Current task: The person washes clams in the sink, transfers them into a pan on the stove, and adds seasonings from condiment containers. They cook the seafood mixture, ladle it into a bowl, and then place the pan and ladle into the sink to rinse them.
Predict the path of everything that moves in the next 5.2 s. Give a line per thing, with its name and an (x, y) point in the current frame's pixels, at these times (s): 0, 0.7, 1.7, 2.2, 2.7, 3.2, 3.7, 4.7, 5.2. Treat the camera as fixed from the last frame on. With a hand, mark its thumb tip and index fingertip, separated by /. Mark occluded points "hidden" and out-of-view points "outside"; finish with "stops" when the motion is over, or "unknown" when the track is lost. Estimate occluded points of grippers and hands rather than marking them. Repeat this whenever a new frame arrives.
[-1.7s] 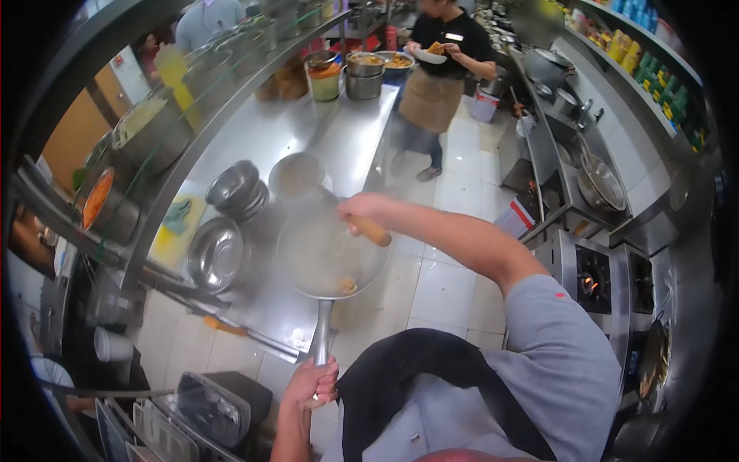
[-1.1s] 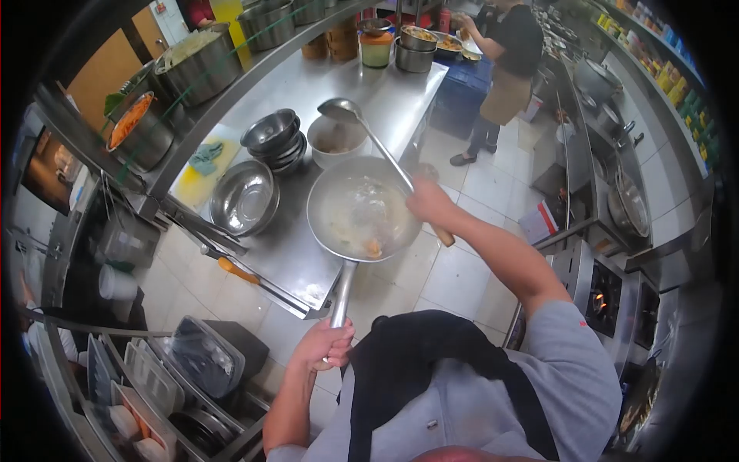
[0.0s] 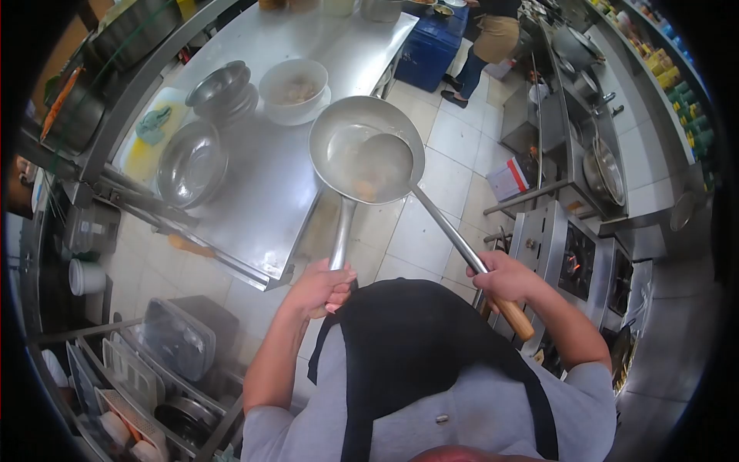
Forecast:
steel ladle with wooden handle: (436, 216) (426, 197) (343, 104) (364, 104) (449, 165) (431, 204) (418, 143) (368, 107) (447, 172)
left hand: (354, 273)/(344, 271) (351, 269)/(344, 267) (338, 272)/(330, 271) (339, 270)/(334, 267) (343, 265)/(335, 265) stops
right hand: (478, 283)/(475, 278) (476, 248)/(467, 244) (347, 125)/(350, 133) (403, 162)/(406, 157) (480, 226)/(486, 225) (464, 240)/(459, 240) (454, 178)/(445, 181) (404, 167)/(408, 162) (478, 235)/(486, 236)

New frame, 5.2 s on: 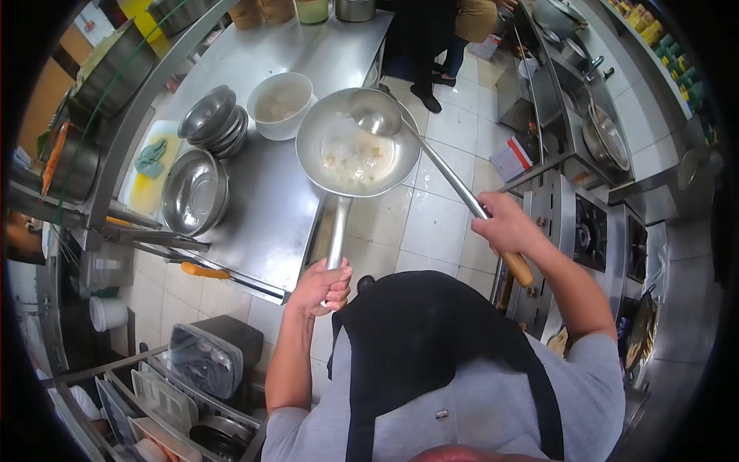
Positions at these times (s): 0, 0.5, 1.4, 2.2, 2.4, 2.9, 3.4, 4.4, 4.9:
steel frying pan: (358, 142) (355, 146) (350, 152) (352, 152) (350, 154) (350, 155) (351, 153) (359, 141) (355, 147)
steel ladle with wooden handle: (439, 165) (426, 201) (320, 119) (423, 171) (415, 197) (403, 166) (325, 107) (439, 176) (418, 202)
right hand: (478, 224)/(487, 224) (468, 243)/(461, 243) (337, 158)/(345, 158) (463, 228)/(469, 227) (450, 245)/(451, 244) (446, 207)/(437, 209) (333, 132)/(340, 134) (474, 237)/(482, 236) (459, 248)/(453, 249)

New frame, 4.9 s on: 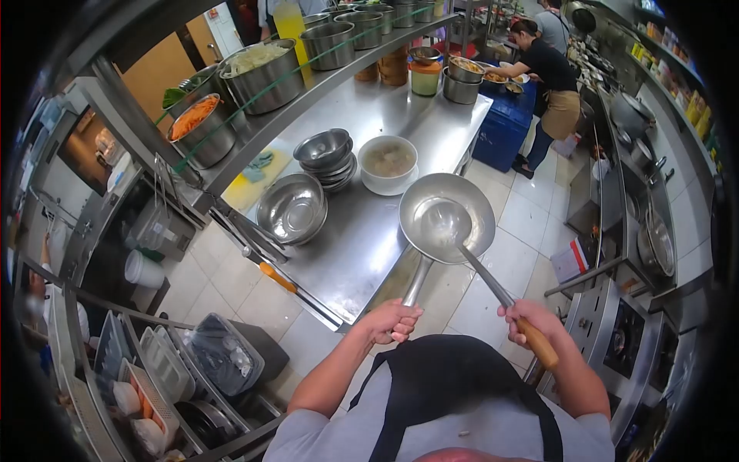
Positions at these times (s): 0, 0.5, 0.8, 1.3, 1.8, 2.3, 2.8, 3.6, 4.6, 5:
steel frying pan: (447, 218) (447, 222) (449, 223) (515, 269) (623, 328) (647, 344) (647, 335) (647, 340) (663, 311) (688, 218)
steel ladle with wooden handle: (485, 275) (443, 187) (429, 179) (534, 327) (592, 369) (627, 365) (630, 351) (631, 334) (646, 330) (680, 251)
left hand: (421, 311)/(412, 310) (424, 312)/(417, 315) (425, 318)/(415, 320) (436, 330)/(433, 326) (571, 345)/(570, 342) (625, 335)/(622, 334) (631, 309)/(625, 322) (539, 322)/(531, 321) (644, 304)/(641, 296) (674, 207)/(671, 199)
right hand: (510, 315)/(504, 316) (451, 209)/(455, 219) (448, 227)/(455, 223) (539, 377)/(540, 373) (577, 398)/(578, 400) (619, 373)/(614, 377) (623, 353)/(620, 356) (587, 405)/(582, 409) (645, 330)/(644, 331) (684, 247)/(682, 247)

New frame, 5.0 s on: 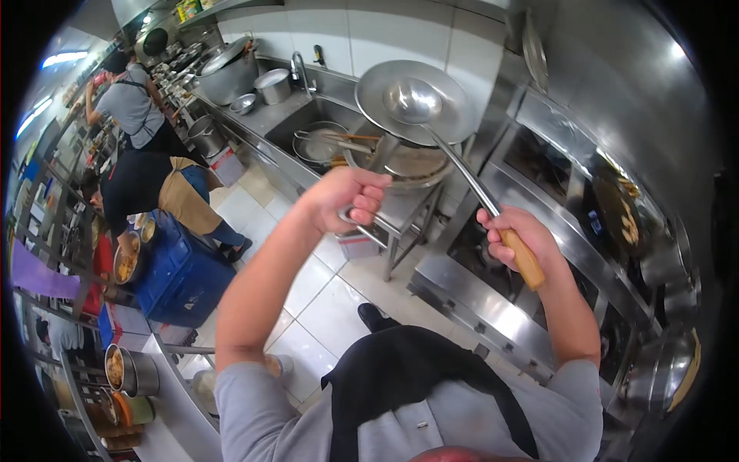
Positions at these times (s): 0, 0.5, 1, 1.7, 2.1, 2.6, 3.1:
steel frying pan: (416, 103) (308, 80) (290, 116) (293, 110) (293, 116) (289, 113) (293, 122)
steel ladle with wooden handle: (466, 174) (381, 113) (330, 87) (325, 101) (333, 101) (334, 101) (322, 106)
chrome faucet tap: (305, 77) (305, 77) (305, 77) (282, 74) (277, 67) stops
left hand: (387, 178)/(369, 185) (273, 129)/(266, 133) (262, 151)/(254, 154) (264, 149)/(254, 153) (261, 154)/(253, 157) (261, 142)/(252, 145) (271, 159)/(266, 158)
right hand: (494, 223)/(487, 222) (391, 143)/(393, 143) (333, 106)/(335, 101) (324, 108)/(327, 107) (330, 110)/(334, 110) (331, 112)/(335, 111) (318, 116)/(321, 116)

